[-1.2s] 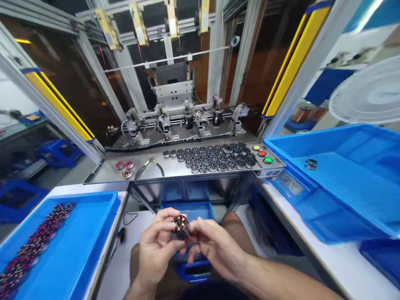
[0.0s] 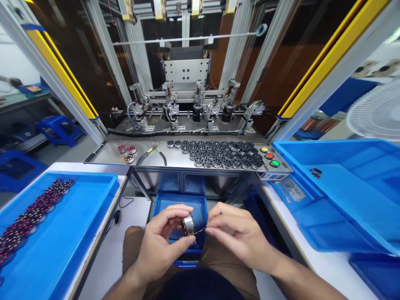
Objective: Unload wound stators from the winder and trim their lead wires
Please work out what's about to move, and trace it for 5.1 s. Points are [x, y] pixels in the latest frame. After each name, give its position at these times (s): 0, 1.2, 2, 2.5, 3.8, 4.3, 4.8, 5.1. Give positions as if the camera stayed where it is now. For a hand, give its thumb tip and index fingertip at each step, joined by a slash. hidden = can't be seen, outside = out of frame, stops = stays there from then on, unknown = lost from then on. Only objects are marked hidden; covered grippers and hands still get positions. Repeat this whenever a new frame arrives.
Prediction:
copper-wound stator: [188, 225] [155, 233] [133, 228] [159, 219] [161, 228] [165, 231] stops
green and black wire cutters: [153, 151] [153, 151] [181, 179] [189, 254] [187, 250] [189, 248] [189, 248] [193, 234]
left hand: [191, 233]/[188, 213] [158, 239]/[156, 222] [129, 224]/[133, 216] [160, 223]/[158, 206] [159, 228]/[158, 221] [164, 233]/[163, 224] [166, 237]/[166, 228] [166, 240]/[163, 225]
right hand: [208, 225]/[208, 233] [173, 203]/[180, 205] [187, 177]/[179, 175] [193, 287]/[186, 240] [203, 269]/[177, 229] [199, 265]/[176, 235] [199, 267]/[176, 232] [200, 251]/[183, 221]

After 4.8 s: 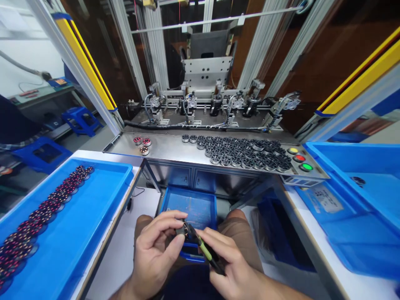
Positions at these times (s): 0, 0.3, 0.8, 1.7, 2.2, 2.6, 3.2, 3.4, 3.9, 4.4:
copper-wound stator: [182, 230] [181, 228] [182, 225] [182, 228] [182, 227] [176, 225] [157, 228] [160, 233] [117, 236] [40, 239]
green and black wire cutters: [204, 247] [208, 234] [214, 256] [210, 255] [212, 244] [215, 239] [217, 238] [211, 239] [178, 170] [162, 144]
left hand: [181, 234]/[183, 225] [180, 236]/[179, 222] [180, 234]/[184, 222] [176, 234]/[177, 224] [175, 231]/[180, 222] [173, 232]/[174, 223] [148, 237]/[151, 197] [152, 245]/[152, 199] [119, 241]/[117, 214] [49, 229]/[43, 226]
right hand: [214, 268]/[190, 229] [214, 252]/[197, 219] [225, 291]/[201, 241] [219, 296]/[194, 246] [219, 272]/[195, 236] [222, 267]/[204, 226] [223, 272]/[206, 230] [218, 261]/[200, 227] [184, 180]/[175, 161] [161, 147]/[166, 146]

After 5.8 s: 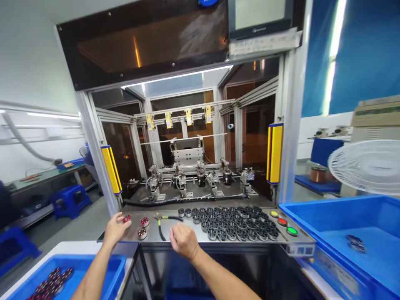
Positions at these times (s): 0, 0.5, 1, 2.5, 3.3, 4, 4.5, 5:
red-wound stator: [126, 219] [157, 297] outside outside outside outside outside outside
left hand: [130, 214]/[126, 210] outside/[149, 274] outside/[173, 298] outside outside outside outside outside
right hand: [171, 228]/[172, 234] [167, 289]/[177, 299] outside outside outside outside outside outside

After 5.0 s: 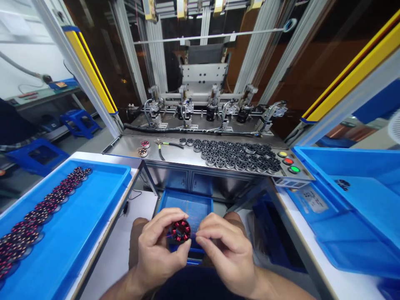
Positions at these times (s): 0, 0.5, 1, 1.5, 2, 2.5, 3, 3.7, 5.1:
red-wound stator: [181, 231] [184, 241] [182, 235] [183, 226] [182, 223] [187, 231] [188, 231] [191, 235] [188, 226]
left hand: [184, 233]/[186, 218] [195, 256]/[193, 224] [195, 242]/[184, 219] [187, 250]/[191, 217] [174, 239]/[181, 214] [181, 238]/[187, 224] [193, 245]/[183, 222] [191, 243]/[187, 223] [191, 252]/[181, 219]
right hand: [197, 233]/[194, 240] [198, 275]/[186, 247] [198, 239]/[191, 240] [198, 226]/[193, 232] [197, 213]/[193, 225] [199, 230]/[194, 237] [195, 218]/[197, 233] [198, 220]/[199, 235] [204, 222]/[199, 231]

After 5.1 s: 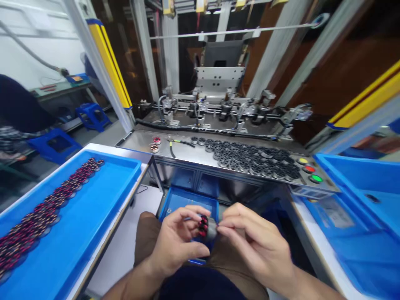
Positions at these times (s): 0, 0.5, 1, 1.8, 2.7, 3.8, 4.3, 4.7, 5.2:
red-wound stator: [207, 227] [206, 227] [193, 241] [197, 219] [194, 213] [202, 222] [200, 230] [194, 246] [161, 228]
left hand: [209, 254]/[199, 219] [193, 239]/[209, 221] [188, 219]/[204, 240] [188, 217]/[199, 211] [191, 226]/[187, 207] [203, 238]/[200, 210] [197, 236]/[208, 222] [192, 250]/[202, 237] [163, 235]/[162, 218]

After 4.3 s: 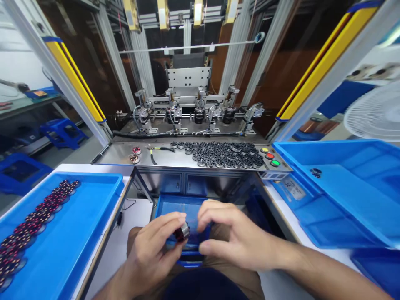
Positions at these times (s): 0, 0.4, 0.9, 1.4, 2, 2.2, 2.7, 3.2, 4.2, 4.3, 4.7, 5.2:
red-wound stator: [182, 231] [178, 247] [144, 239] [125, 229] [144, 226] [160, 222] [163, 227] [165, 234] [169, 241] [169, 242] [164, 234] [163, 230]
green and black wire cutters: [154, 151] [154, 151] [154, 151] [154, 152] [187, 226] [190, 249] [187, 251] [189, 253] [190, 253] [190, 254] [192, 234] [196, 255]
left hand: [181, 237]/[186, 220] [177, 252]/[183, 236] [148, 245]/[144, 228] [131, 238]/[122, 230] [148, 234]/[141, 222] [163, 232]/[158, 219] [165, 235]/[161, 222] [167, 244]/[165, 232] [170, 251]/[165, 232] [171, 252]/[166, 232] [165, 244]/[161, 228] [159, 236]/[164, 225]
right hand: [199, 240]/[203, 236] [196, 238]/[197, 230] [157, 190]/[158, 185] [152, 158]/[156, 150] [185, 242]/[179, 216] [190, 274]/[177, 233] [195, 263]/[174, 235] [197, 265]/[175, 230] [199, 263]/[175, 229] [198, 265]/[175, 232] [198, 248]/[182, 219] [210, 288]/[187, 241]

